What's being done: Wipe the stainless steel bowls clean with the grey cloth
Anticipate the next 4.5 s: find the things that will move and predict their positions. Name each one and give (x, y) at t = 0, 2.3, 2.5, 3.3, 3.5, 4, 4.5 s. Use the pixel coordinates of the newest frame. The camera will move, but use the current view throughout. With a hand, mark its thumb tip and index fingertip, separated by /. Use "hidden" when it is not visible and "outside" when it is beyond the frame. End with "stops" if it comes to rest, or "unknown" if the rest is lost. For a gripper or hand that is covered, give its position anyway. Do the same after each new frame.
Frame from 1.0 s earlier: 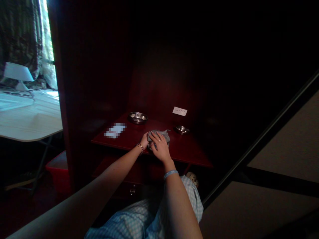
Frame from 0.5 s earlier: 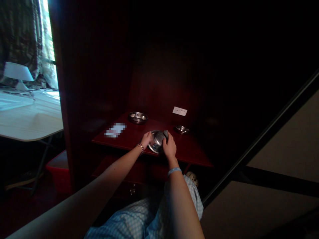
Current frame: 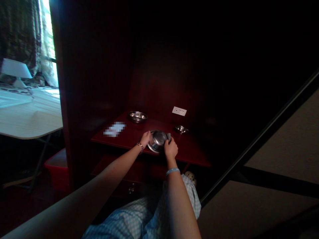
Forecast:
grey cloth: (168, 138) (164, 142) (163, 141) (161, 137) (162, 137) (166, 139) (163, 134)
right hand: (168, 140)/(169, 137) (156, 147)/(167, 138) unknown

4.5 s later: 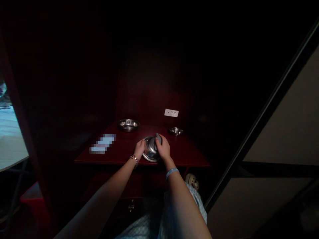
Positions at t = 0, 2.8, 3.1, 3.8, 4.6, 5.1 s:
stainless steel bowl: (152, 149) (147, 142) (145, 141) (148, 142) (147, 138) (150, 144)
left hand: (146, 138)/(148, 141) (134, 134)/(138, 139) (131, 136)/(136, 138) (135, 134)/(140, 139) (136, 138)/(138, 137) (141, 137)/(142, 138)

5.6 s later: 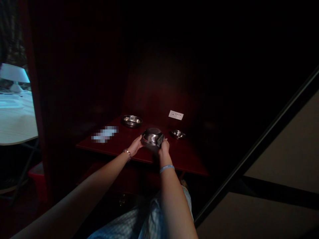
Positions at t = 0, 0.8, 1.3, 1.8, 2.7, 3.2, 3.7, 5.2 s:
stainless steel bowl: (152, 138) (151, 142) (150, 139) (152, 141) (148, 140) (146, 138) (147, 140) (147, 144)
grey cloth: (160, 141) (162, 144) (160, 142) (164, 143) (158, 144) hidden hidden (153, 135)
left hand: (142, 135)/(145, 137) (142, 134)/(143, 134) (141, 133)/(142, 133) (143, 134)/(144, 135) (137, 135)/(140, 132) (137, 135)/(138, 134) (137, 135)/(138, 134) (139, 135)/(142, 135)

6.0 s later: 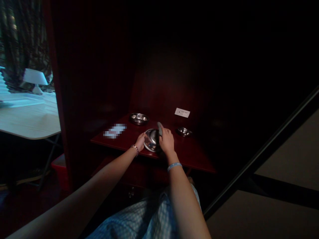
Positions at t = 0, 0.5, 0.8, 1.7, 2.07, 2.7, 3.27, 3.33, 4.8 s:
stainless steel bowl: (154, 140) (154, 140) (153, 140) (153, 139) (154, 137) (159, 132) (160, 131) (158, 131) (162, 138)
grey cloth: (160, 129) (151, 133) (153, 133) (154, 137) (155, 136) (166, 134) (162, 141) (160, 140) (172, 139)
left hand: (146, 132)/(148, 131) (148, 131)/(149, 133) (148, 131)/(149, 132) (148, 132)/(151, 132) (148, 133)/(151, 133) (154, 132)/(156, 138) (157, 136)/(156, 135) (156, 137)/(157, 136) unknown
right hand: (160, 136)/(160, 126) (147, 143)/(145, 133) (150, 141)/(150, 130) (152, 144)/(151, 133) (156, 139)/(154, 130) (166, 137)/(169, 126) (165, 137)/(165, 135) (163, 138)/(164, 135) (168, 138)/(174, 142)

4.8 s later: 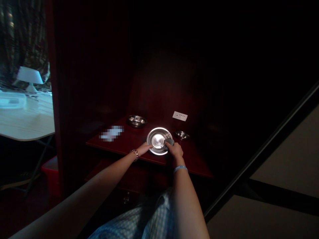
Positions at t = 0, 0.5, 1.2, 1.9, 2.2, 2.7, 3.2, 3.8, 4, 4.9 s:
grey cloth: (169, 142) (173, 142) (171, 141) (163, 139) (164, 138) (160, 134) (156, 141) (154, 143) (152, 145) (154, 148)
right hand: (166, 142)/(171, 145) (168, 139)/(171, 144) (167, 140)/(171, 143) (160, 143)/(169, 132) (162, 147)/(168, 133) (159, 139)/(161, 131) (155, 144)/(157, 138) (155, 144)/(152, 139) (155, 144)/(150, 144) (154, 146)/(154, 147)

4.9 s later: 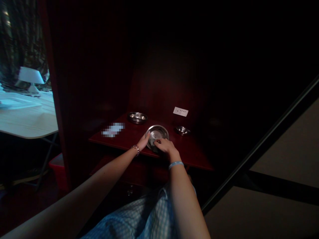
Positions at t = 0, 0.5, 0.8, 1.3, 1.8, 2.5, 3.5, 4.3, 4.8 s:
grey cloth: (156, 143) (154, 143) (156, 144) (164, 141) (159, 135) (158, 136) stops
right hand: (155, 141)/(155, 142) (154, 148)/(153, 143) (156, 148)/(154, 143) (159, 144)/(158, 140) (151, 141)/(153, 134) (156, 144)/(154, 134) (159, 144)/(156, 134) (160, 142)/(156, 135) (163, 134)/(157, 135)

